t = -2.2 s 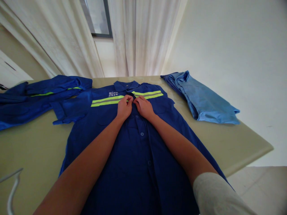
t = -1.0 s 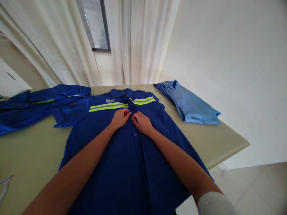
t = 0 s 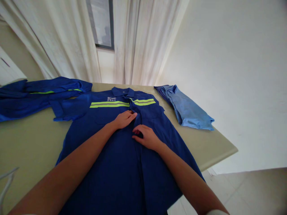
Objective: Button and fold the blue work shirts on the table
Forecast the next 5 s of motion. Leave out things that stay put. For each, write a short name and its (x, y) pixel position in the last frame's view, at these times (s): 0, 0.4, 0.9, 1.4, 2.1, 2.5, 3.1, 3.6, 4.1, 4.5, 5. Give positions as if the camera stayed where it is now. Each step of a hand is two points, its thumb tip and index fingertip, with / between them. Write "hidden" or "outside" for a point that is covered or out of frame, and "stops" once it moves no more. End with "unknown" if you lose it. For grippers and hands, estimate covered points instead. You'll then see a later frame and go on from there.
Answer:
dark blue work shirt with reflective stripes: (130, 133) (132, 131) (131, 131) (131, 133) (128, 142) (128, 148) stops
left hand: (138, 116)/(133, 122) (141, 117)/(135, 122) (142, 113)/(136, 120) (141, 121)/(139, 126) (142, 142)/(138, 145) (141, 144)/(138, 139) (141, 143)/(138, 139) (140, 142)/(137, 138) (137, 141)/(135, 138) stops
right hand: (134, 138)/(133, 133) (136, 132)/(137, 134) (137, 128)/(138, 127) (139, 129)/(140, 128) (141, 161)/(141, 158) (141, 160)/(140, 159) (139, 158)/(140, 158) (139, 157)/(139, 156) stops

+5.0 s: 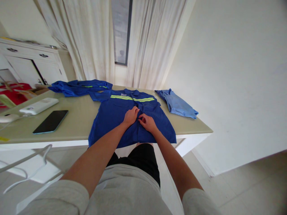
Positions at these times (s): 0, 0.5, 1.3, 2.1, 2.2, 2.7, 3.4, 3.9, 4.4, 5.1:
left hand: (138, 110)/(138, 111) (138, 110)/(138, 111) (138, 110)/(138, 111) (140, 112)/(138, 116) (140, 113)/(137, 117) (139, 111)/(138, 114) (142, 119)/(142, 118) (143, 122)/(141, 123) (138, 125)/(139, 125) (139, 122)/(140, 123)
right hand: (139, 120)/(138, 119) (139, 120)/(138, 120) (139, 120)/(138, 121) (139, 122)/(138, 121) (139, 122)/(138, 121) (138, 120)/(139, 121) (155, 112)/(152, 116) (145, 113)/(148, 120) (139, 120)/(142, 124) (142, 120)/(142, 122)

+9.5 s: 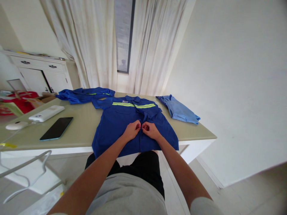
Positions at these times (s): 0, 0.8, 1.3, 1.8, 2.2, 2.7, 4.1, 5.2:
left hand: (139, 128)/(140, 128) (140, 124)/(140, 126) (140, 126)/(140, 127) (139, 129)/(142, 128) (141, 122)/(141, 127) stops

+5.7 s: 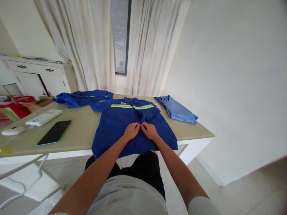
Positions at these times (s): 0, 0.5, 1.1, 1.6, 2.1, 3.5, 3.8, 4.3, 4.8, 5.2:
left hand: (139, 125)/(139, 129) (142, 136)/(140, 134) (136, 128)/(136, 127) (138, 127)/(137, 126) (136, 127)/(136, 126) (136, 126)/(136, 126) stops
right hand: (141, 125)/(141, 128) (138, 125)/(142, 123) (143, 126)/(142, 121) (143, 124)/(141, 121) (138, 128)/(138, 122) (138, 125)/(137, 124) stops

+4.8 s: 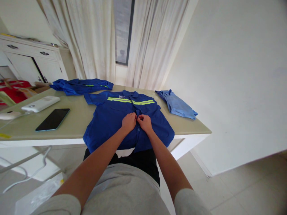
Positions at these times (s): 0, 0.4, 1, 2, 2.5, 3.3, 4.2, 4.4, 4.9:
right hand: (138, 118)/(136, 118) (138, 118)/(136, 118) (138, 119)/(137, 118) (138, 117)/(138, 117) (139, 117)/(138, 118) (143, 116)/(141, 115) (139, 146)/(135, 139) (136, 120)/(136, 118) (135, 118)/(137, 117)

